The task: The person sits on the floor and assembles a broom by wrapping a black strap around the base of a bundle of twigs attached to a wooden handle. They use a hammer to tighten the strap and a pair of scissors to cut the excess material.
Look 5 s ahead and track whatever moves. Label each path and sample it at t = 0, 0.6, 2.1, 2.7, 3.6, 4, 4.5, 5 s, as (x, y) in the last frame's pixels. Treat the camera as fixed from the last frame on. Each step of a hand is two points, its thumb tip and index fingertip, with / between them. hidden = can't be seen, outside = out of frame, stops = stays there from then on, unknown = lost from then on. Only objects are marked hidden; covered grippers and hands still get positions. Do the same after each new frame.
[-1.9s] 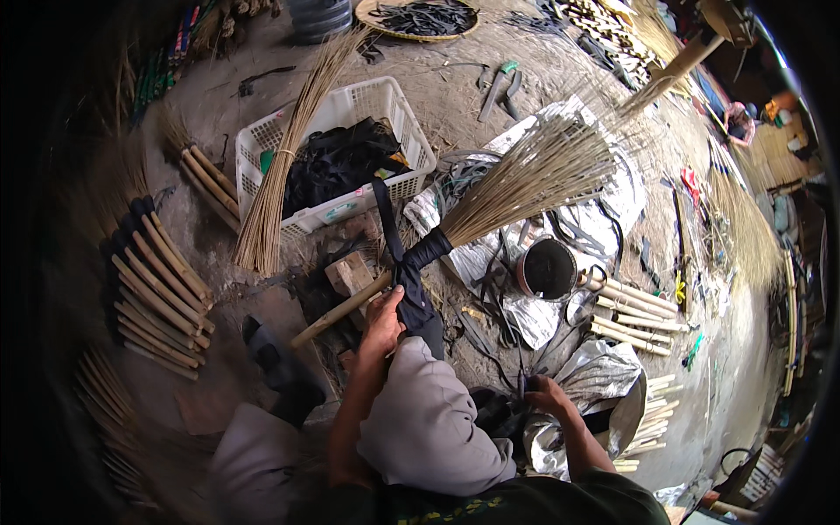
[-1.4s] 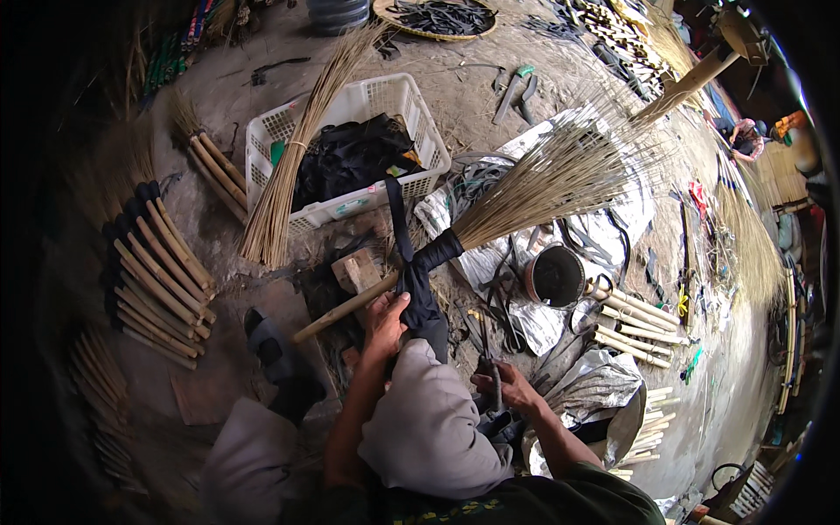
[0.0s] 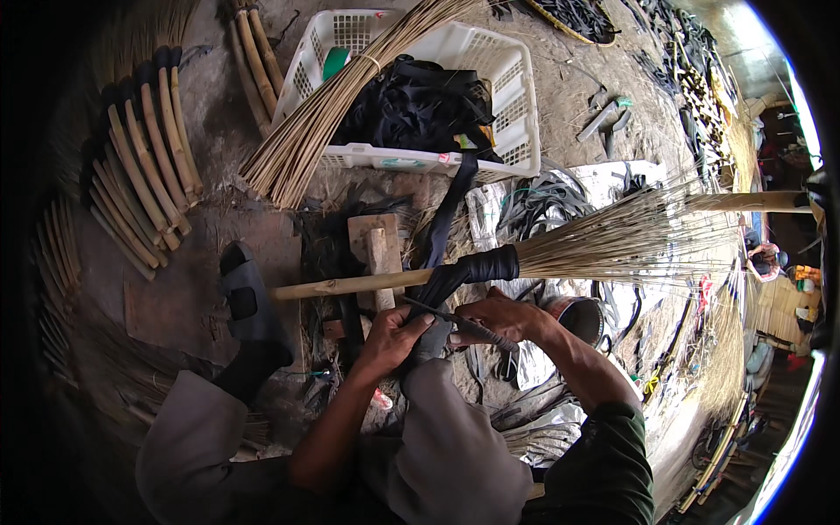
twig broom with wooden handle: (528, 259) (530, 260) (527, 258) (516, 242) (512, 244) (518, 245) stops
large black-handled scissors: (462, 324) (455, 323) (473, 353) (473, 371) (467, 357) (470, 347) stops
left hand: (431, 318)/(434, 322) (430, 320)/(428, 331) (415, 341)/(414, 319) (464, 237)/(450, 287) (428, 300)/(425, 306) (446, 297)/(454, 280) (439, 294)/(448, 281) (437, 288)/(450, 277)
right hand: (451, 343)/(468, 337) (443, 341)/(458, 334) (448, 368)/(455, 343) (454, 376)/(461, 382) (453, 362)/(440, 367) (462, 353)/(448, 365) (463, 361)/(451, 369) (465, 360)/(456, 370)

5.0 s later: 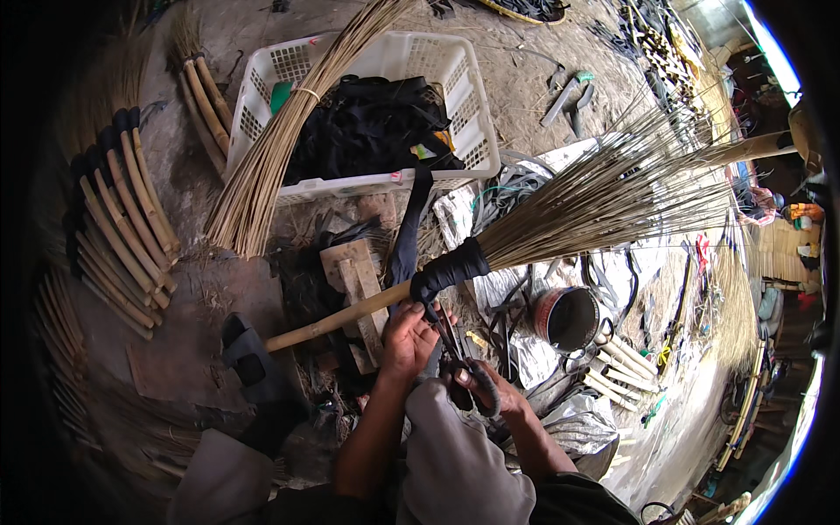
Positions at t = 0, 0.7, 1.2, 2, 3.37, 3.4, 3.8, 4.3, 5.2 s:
twig broom with wooden handle: (496, 247) (499, 245) (499, 248) (500, 248) (503, 245) (503, 245) (493, 245) (505, 254) (512, 281)
black binding strap: (448, 270) (449, 269) (450, 270) (454, 268) (452, 267) (452, 267) (452, 267) (458, 275) (464, 293)
large black-handled scissors: (462, 364) (460, 362) (456, 356) (439, 320) (482, 363) (488, 362) (506, 362) stops
left hand: (416, 307)/(428, 293) (429, 334)/(421, 340) (433, 338)/(422, 339) (429, 348)/(417, 342) (437, 360)/(433, 337) (438, 364)/(435, 337) (382, 305)/(380, 278) (431, 301)/(429, 282) (419, 316)/(412, 307)
right hand: (456, 374)/(452, 384) (451, 371)/(449, 376) (446, 361)/(451, 369) (427, 321)/(428, 326) (465, 376)/(484, 347) (470, 379)/(490, 352) (463, 314)/(457, 295) (424, 337)/(416, 348) (437, 339)/(432, 359)

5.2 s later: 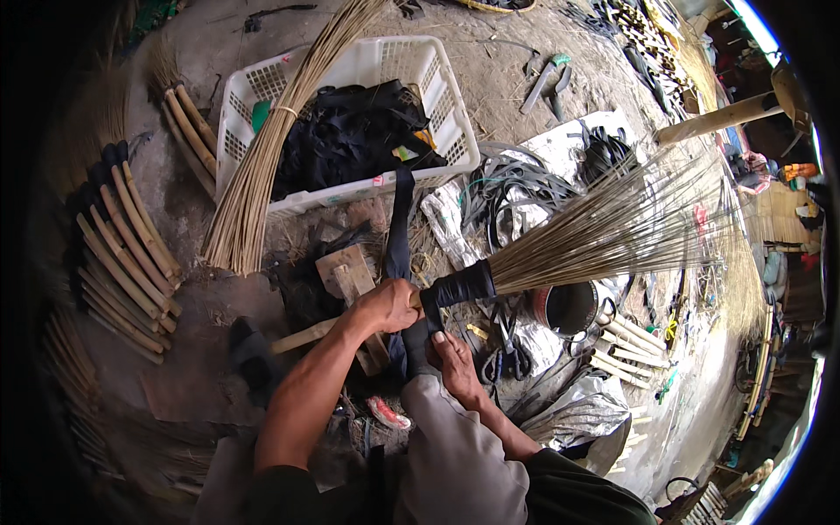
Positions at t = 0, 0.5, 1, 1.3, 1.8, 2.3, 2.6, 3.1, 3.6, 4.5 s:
twig broom with wooden handle: (507, 270) (503, 263) (498, 245) (492, 244) (489, 246) (488, 247) (488, 247) (492, 247) (496, 256) (494, 257)
black binding strap: (457, 287) (453, 282) (452, 266) (452, 264) (455, 265) (456, 264) (457, 265) (455, 266) (459, 270) (458, 272)
left hand: (418, 314)/(411, 306) (421, 305)/(407, 305) (422, 297)/(408, 290) (431, 296)/(413, 276) (427, 290)/(408, 281) (429, 285)/(408, 291) (426, 288)/(411, 289) (424, 304)/(414, 279) (429, 294)/(415, 282) (422, 293)/(414, 283)
right hand: (436, 335)/(434, 355) (441, 314)/(433, 334) (437, 299)/(431, 316) (432, 297)/(423, 313) (443, 306)/(430, 307) (542, 497)/outside (456, 310)/(446, 312) (436, 312)/(434, 315) (430, 299)/(427, 300) (427, 298)/(427, 302)

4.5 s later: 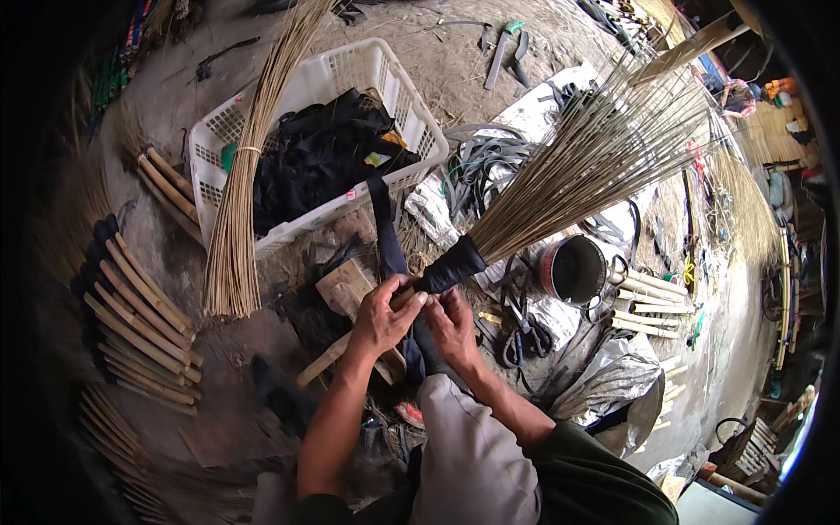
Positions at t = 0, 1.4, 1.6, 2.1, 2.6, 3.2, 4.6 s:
right hand: (429, 297)/(430, 301) (552, 265)/(564, 267) (554, 263)/(567, 262) (572, 266)/(580, 269) (573, 270)/(574, 263) (438, 294)/(438, 286) (568, 343)/(573, 338)

